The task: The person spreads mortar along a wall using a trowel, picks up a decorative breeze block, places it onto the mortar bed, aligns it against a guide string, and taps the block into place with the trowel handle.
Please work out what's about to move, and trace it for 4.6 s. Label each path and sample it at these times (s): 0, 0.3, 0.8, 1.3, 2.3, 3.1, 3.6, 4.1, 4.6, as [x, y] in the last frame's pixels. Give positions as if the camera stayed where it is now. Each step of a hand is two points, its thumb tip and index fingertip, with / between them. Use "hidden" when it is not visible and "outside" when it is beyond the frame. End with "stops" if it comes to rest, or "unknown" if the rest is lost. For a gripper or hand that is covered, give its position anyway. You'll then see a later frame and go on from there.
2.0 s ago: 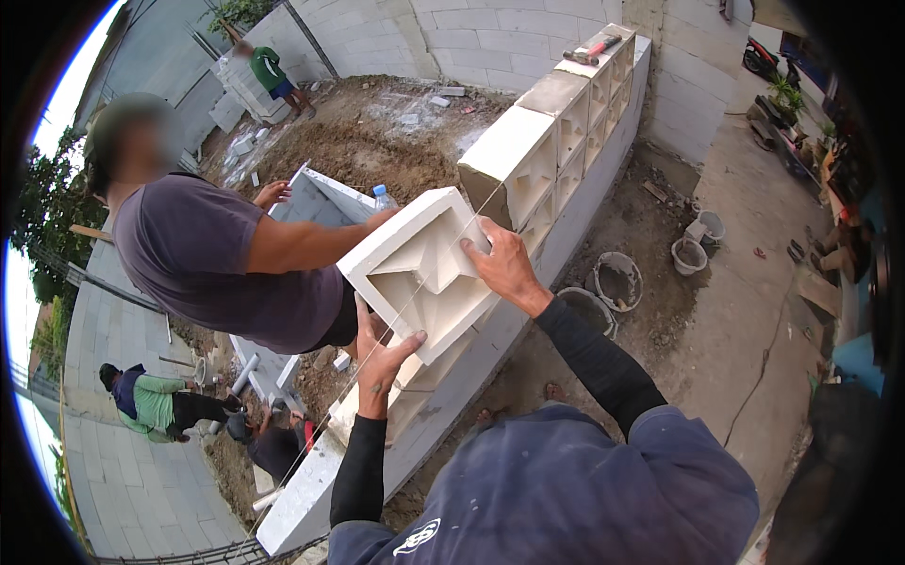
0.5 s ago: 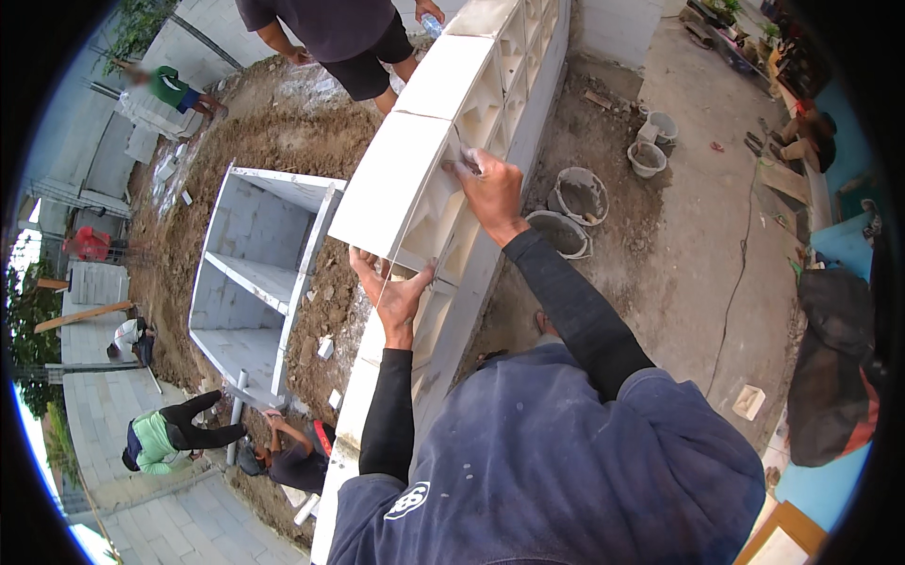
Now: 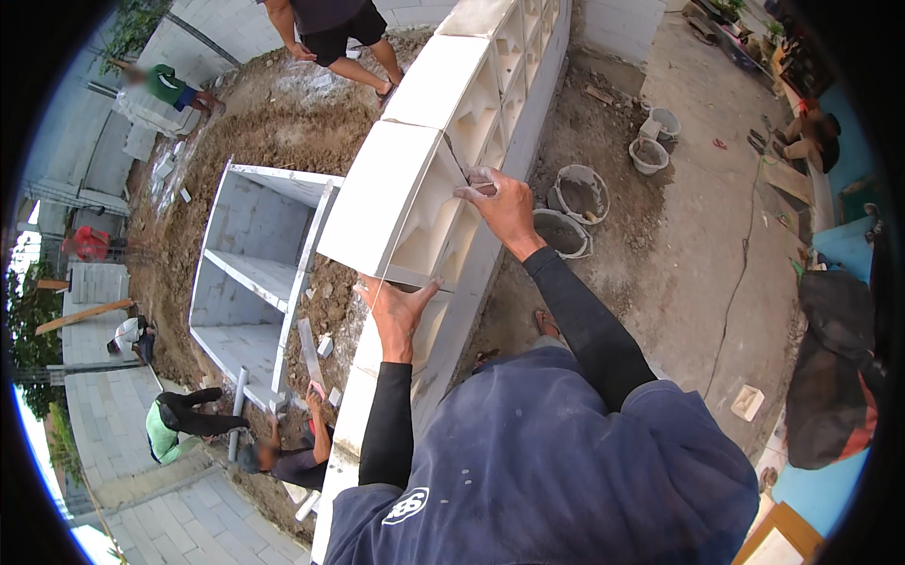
cream decorative breeze block: [394, 205] [395, 211] [395, 214] [401, 211] [430, 200] [413, 189] [419, 193] [416, 206] [413, 210]
left hand: [436, 283]/[387, 254] [437, 284]/[399, 259] [434, 289]/[406, 273] [434, 288]/[412, 275] [455, 288]/[383, 256] [448, 258]/[387, 243] [445, 277]/[377, 258] [452, 291]/[385, 260] [449, 288]/[389, 258]
right hand: [459, 189]/[472, 175] [463, 189]/[469, 178] [468, 191]/[471, 185] [469, 190]/[472, 182] [394, 19]/[441, 61] [354, 129]/[393, 121] [395, 120]/[338, 120] [469, 138]/[382, 128] [474, 145]/[372, 136]

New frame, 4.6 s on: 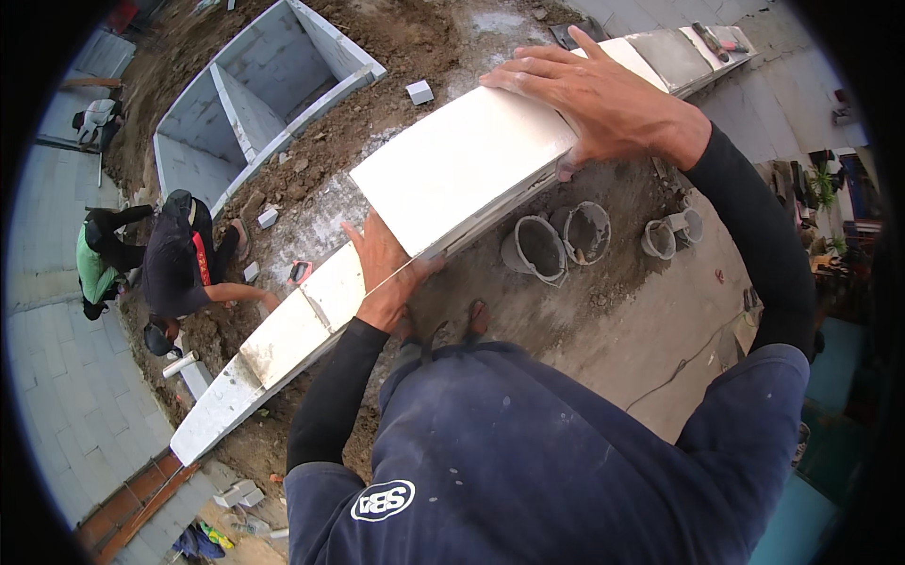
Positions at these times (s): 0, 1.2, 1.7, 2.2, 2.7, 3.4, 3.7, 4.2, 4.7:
cream decorative breeze block: [464, 172] [446, 183] [434, 188] [442, 168] [460, 170] [455, 161] [463, 165] [473, 169] [463, 173]
left hand: [438, 261]/[401, 197] [439, 256]/[390, 187] [430, 256]/[402, 203] [406, 268]/[390, 227] [412, 251]/[398, 220] [417, 255]/[394, 198] [431, 256]/[389, 181] [440, 258]/[399, 184] [403, 234]/[399, 172]
right hand: [572, 162]/[492, 77] [456, 50]/[498, 130] [434, 101]/[418, 122] [560, 305]/[553, 299] [512, 291]/[509, 266] [499, 213]/[532, 176] [494, 225]/[526, 192] [463, 268]/[487, 230] [426, 295]/[448, 257]

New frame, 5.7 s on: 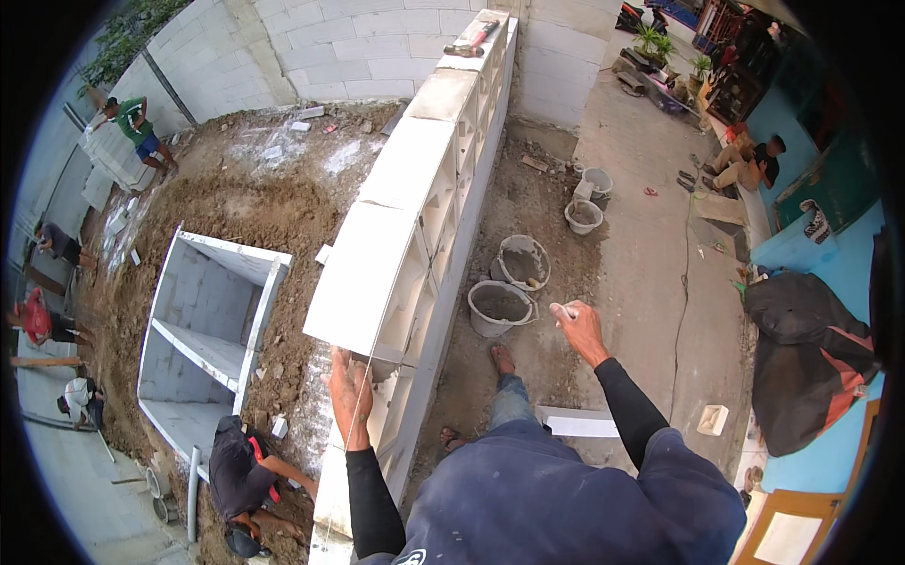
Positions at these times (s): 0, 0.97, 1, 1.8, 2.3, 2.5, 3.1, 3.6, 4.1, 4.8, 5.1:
trowel with wooden handle: hidden [532, 292] [535, 294] [600, 311] [459, 278] [449, 272] [417, 366] [419, 424] [466, 432] [470, 453] [551, 383]
left hand: [361, 367]/[335, 340] [334, 438]/[323, 450] [334, 438]/[323, 449] [328, 458]/[306, 453] [327, 531]/[314, 512] [324, 536]/[307, 518] [325, 528]/[294, 513] [336, 524]/[301, 514] [346, 536]/[311, 532] [348, 530]/[313, 523] [367, 485]/[316, 476]
right hand: [553, 312]/[558, 309] [533, 297]/[543, 301] [533, 297]/[542, 302] [603, 314]/[588, 318] [467, 304]/[469, 300] [456, 296]/[463, 290] [430, 383]/[432, 376] [429, 451]/[432, 434] [467, 448]/[471, 432] [486, 461]/[485, 467] [541, 398]/[538, 386]

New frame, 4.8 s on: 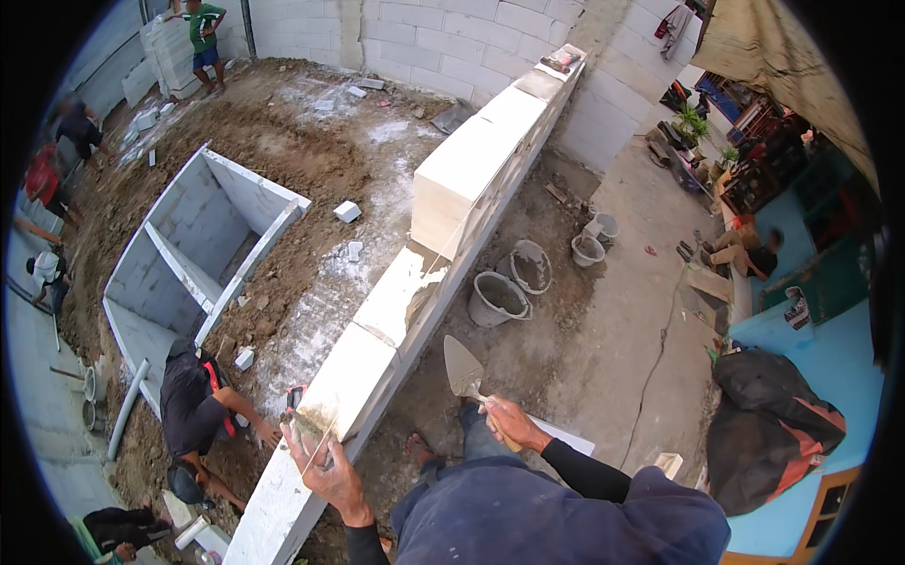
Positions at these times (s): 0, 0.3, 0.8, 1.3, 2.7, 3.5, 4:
trowel with wooden handle: [472, 390] [576, 312] [552, 60] [496, 69] [506, 108] [537, 274] [467, 337]
left hand: [329, 441]/[291, 423] [376, 380]/[325, 353] [468, 231]/[387, 174] [452, 238]/[384, 173] [458, 236]/[383, 172] stops
right hand: [489, 399]/[483, 410] [568, 321]/[562, 318] [548, 79]/[543, 70] [505, 86]/[496, 73] [508, 87]/[501, 55] [554, 292]/[548, 291] [501, 351]/[507, 342]

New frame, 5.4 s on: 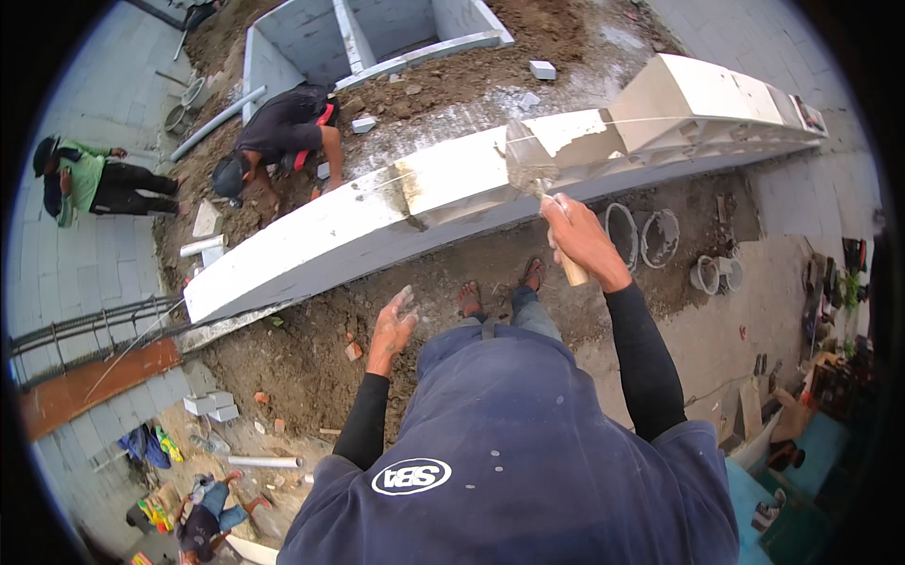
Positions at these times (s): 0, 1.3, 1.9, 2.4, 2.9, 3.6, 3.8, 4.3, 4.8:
trowel with wooden handle: [540, 188] [533, 428] [513, 416] [543, 403] [615, 376] [652, 266] [649, 277] [638, 260] [682, 250]
white mortar bucket with handle: [658, 237] [658, 237] [642, 235] [665, 245] [679, 290] [679, 285] [680, 287] [701, 286] [709, 278]
left hand: [417, 313]/[407, 283] [619, 250]/[602, 247] [607, 215]/[614, 210] [653, 227]/[654, 220] [696, 243]/[684, 231] [683, 223]/[678, 221] [681, 228]/[677, 226] [690, 216]/[684, 214] [699, 226]/[691, 217]
right hand: [549, 204]/[549, 223] [525, 425]/[517, 426] [519, 412]/[502, 411] [544, 403]/[529, 404] [611, 367]/[603, 375] [626, 296]/[637, 290] [629, 303]/[642, 294] [629, 297]/[637, 283] [664, 295]/[673, 278]

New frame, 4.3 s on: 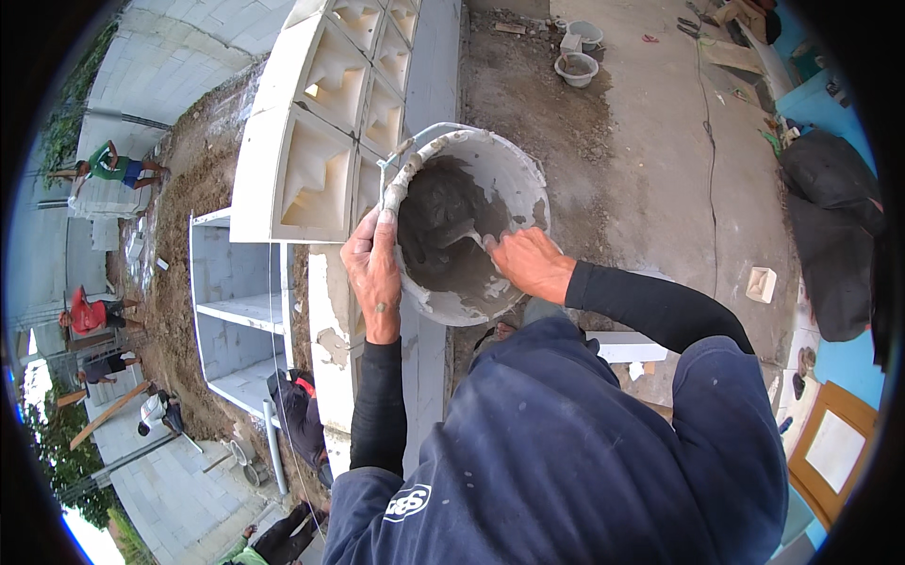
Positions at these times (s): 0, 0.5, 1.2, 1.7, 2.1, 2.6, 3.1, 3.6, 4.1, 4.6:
trowel with wooden handle: [467, 234] [469, 170] [517, 207] [511, 285] [494, 299] [367, 290] [365, 291] [355, 273] [371, 368] [370, 372]
white mortar bucket with handle: [467, 226] [465, 205] [475, 206] [454, 284] [452, 338] [458, 405] [474, 481] [509, 497] [513, 485] [501, 496]
left hand: [387, 216]/[396, 206] [404, 199]/[404, 193] [454, 195]/[449, 189] [442, 291]/[439, 285] [434, 367]/[435, 356] [456, 429]/[461, 421] [488, 499]/[495, 495] [522, 490]/[527, 499] [538, 480]/[543, 491] [528, 493]/[532, 504]
right hand: [504, 257]/[494, 240] [517, 208]/[502, 188] [537, 220]/[522, 208] [527, 290]/[535, 286] [517, 306]/[511, 293] [413, 285]/[389, 272] [410, 274]/[384, 266] [381, 276]/[384, 253] [387, 356]/[374, 330] [406, 359]/[375, 347]

